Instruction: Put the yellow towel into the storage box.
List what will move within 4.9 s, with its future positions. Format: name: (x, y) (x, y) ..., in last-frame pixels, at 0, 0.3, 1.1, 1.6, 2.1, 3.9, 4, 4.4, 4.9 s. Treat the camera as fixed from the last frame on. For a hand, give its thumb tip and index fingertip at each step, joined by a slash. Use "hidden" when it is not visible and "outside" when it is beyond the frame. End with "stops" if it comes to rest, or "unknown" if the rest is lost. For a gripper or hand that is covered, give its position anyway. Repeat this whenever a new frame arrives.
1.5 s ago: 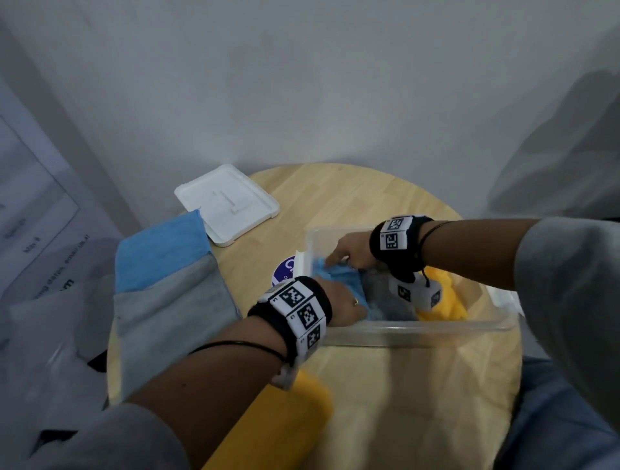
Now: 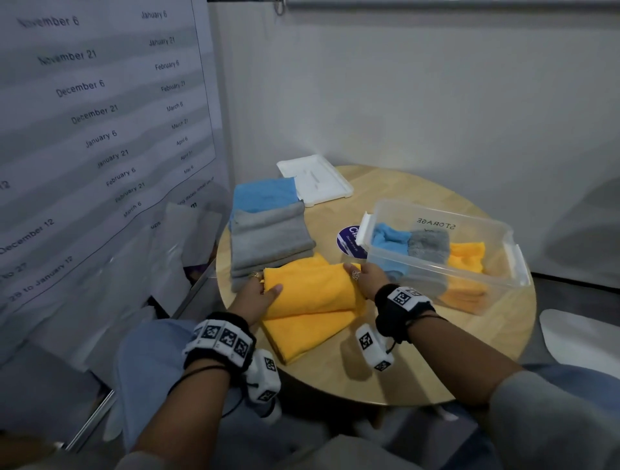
yellow towel: (310, 289) (305, 286) (321, 264) (482, 224) (481, 236) hidden (475, 262) (473, 256) (477, 245)
left hand: (281, 283)/(276, 282) (275, 280)/(265, 283) (314, 250)/(311, 237) (465, 228)/(450, 201) (468, 261)/(462, 231) unknown
right hand: (343, 262)/(349, 270) (342, 269)/(339, 268) (314, 272)/(308, 249) (481, 204)/(482, 210) (485, 227)/(499, 225) unknown

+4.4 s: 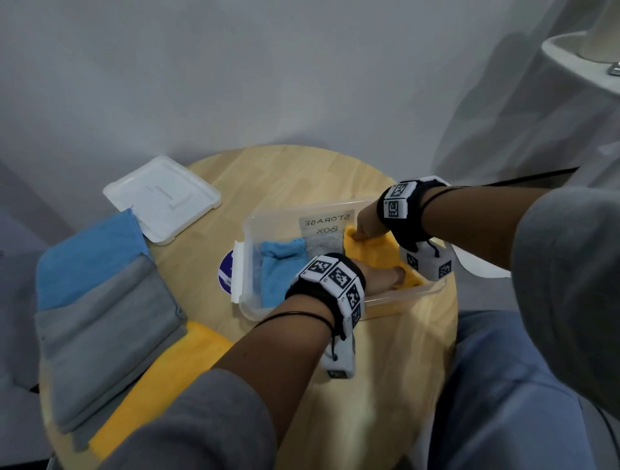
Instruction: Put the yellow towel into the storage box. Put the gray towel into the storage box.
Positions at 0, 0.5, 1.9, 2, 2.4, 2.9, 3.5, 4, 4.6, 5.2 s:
yellow towel: (378, 258) (377, 258) (366, 277) stops
gray towel: (109, 337) (109, 337) (87, 251) (105, 246) (150, 299) (108, 279) (216, 413) (208, 399) (225, 380) (330, 244)
left hand: (402, 277)/(375, 278) (376, 275)/(372, 271) outside outside (91, 314)/(35, 203) outside (135, 468)/(144, 464) (157, 416)/(144, 430) (191, 408)/(173, 367) (329, 265)/(316, 223)
right hand: (351, 232)/(369, 231) (354, 212)/(346, 219) (97, 173)/(119, 176) (92, 176)/(108, 176) (80, 179)/(114, 178) (191, 283)/(180, 240) (264, 392)/(259, 382) (238, 369)/(235, 352) (208, 406)/(204, 363) (340, 239)/(336, 248)

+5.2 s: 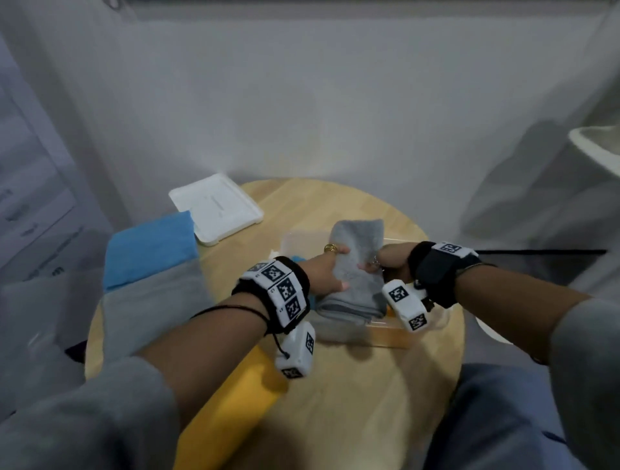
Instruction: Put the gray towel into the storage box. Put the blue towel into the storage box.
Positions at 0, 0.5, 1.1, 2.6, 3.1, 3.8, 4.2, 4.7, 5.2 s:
gray towel: (354, 269) (352, 279) stops
blue towel: (150, 249) (150, 249) (150, 249) (147, 243) (130, 222) (208, 406) (221, 406) (205, 397) (211, 400)
left hand: (350, 285)/(345, 249) (346, 302)/(337, 289) (387, 325)/(360, 303) (135, 276)/(134, 263) (76, 210)/(85, 212) (147, 449)/(153, 436) (174, 404)/(176, 395) (195, 393)/(172, 407) (159, 389)/(158, 403)
right hand: (363, 266)/(358, 274) (362, 273)/(375, 274) (374, 307)/(341, 263) (172, 251)/(188, 232) (171, 201)/(161, 200) (268, 425)/(252, 415) (267, 382)/(268, 373) (239, 371)/(234, 346) (215, 383)/(200, 364)

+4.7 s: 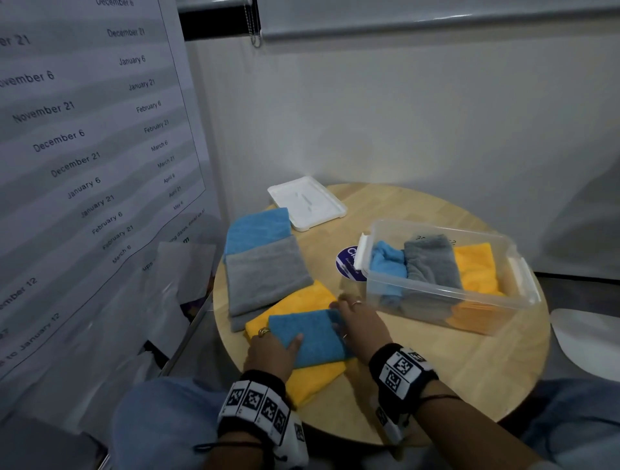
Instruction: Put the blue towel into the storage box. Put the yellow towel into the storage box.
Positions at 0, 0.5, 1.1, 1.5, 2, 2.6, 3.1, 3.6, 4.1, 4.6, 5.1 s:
blue towel: (308, 337) (313, 339) (312, 334) (392, 223) (403, 248) (397, 248) (390, 260) (392, 265) (392, 257) stops
yellow towel: (305, 373) (305, 373) (305, 373) (305, 373) (305, 373) (305, 373) (305, 373) (305, 373) (299, 327) (308, 332) (313, 334)
left hand: (300, 333)/(279, 343) (276, 323)/(271, 336) (306, 334)/(295, 323) (384, 241)/(346, 202) (404, 256)/(391, 252) (418, 303)/(396, 281) (412, 314)/(380, 289) (404, 315)/(394, 286) (341, 380)/(319, 346) (295, 374)/(299, 365) (272, 333)/(270, 337)
right hand: (336, 321)/(332, 302) (317, 327)/(304, 311) (307, 346)/(306, 318) (395, 196)/(387, 199) (406, 251)/(407, 252) (414, 238)/(429, 240) (390, 279)/(381, 246) (395, 255)/(382, 250) (361, 350)/(335, 324) (362, 352)/(355, 345) (342, 321)/(345, 311)

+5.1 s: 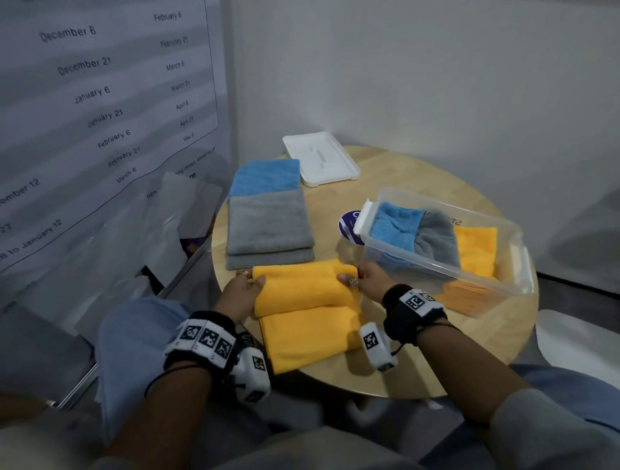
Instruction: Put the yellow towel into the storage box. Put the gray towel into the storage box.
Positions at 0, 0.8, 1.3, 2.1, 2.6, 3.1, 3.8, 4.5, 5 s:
yellow towel: (304, 287) (300, 284) (334, 258) (480, 233) (477, 249) (483, 253) (478, 261) (481, 253) (481, 253)
left hand: (264, 275)/(262, 279) (298, 306)/(294, 276) (305, 276)/(307, 276) (481, 242)/(481, 203) (480, 272)/(474, 235) (491, 283)/(466, 276) (521, 300)/(475, 274) (258, 252)/(258, 241) (240, 227)/(235, 234)
right hand: (334, 276)/(339, 269) (326, 264)/(337, 250) (321, 246)/(326, 270) (497, 210)/(513, 179) (497, 234)/(498, 197) (500, 241)/(489, 231) (473, 242)/(473, 251) (315, 236)/(309, 233) (292, 210)/(295, 210)

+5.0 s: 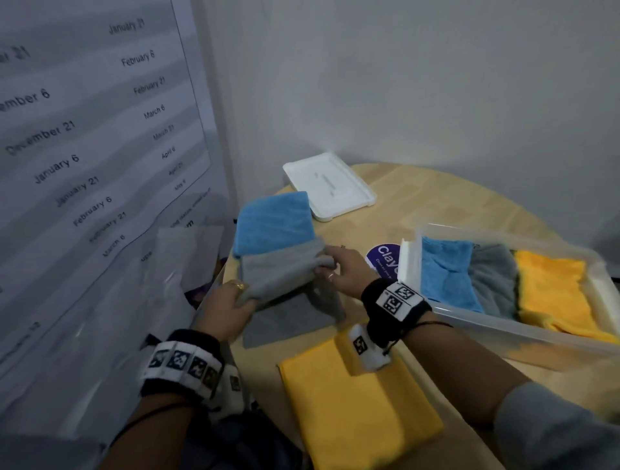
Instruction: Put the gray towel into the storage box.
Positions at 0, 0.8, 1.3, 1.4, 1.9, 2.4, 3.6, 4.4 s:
gray towel: (284, 270) (290, 284) (294, 282) (296, 280) (358, 242) (511, 236) (494, 272) (489, 285)
left hand: (255, 300)/(249, 306) (255, 263)/(251, 264) (279, 285)/(284, 262) (281, 272)/(285, 259) (319, 233)/(326, 187) (516, 271)/(510, 229) (554, 365)/(492, 331) (529, 357)/(507, 318)
right hand: (315, 270)/(317, 267) (325, 264)/(330, 265) (322, 272)/(314, 257) (319, 276)/(314, 265) (367, 216)/(356, 226) (525, 225)/(548, 176) (514, 261)/(485, 234) (487, 280)/(480, 271)

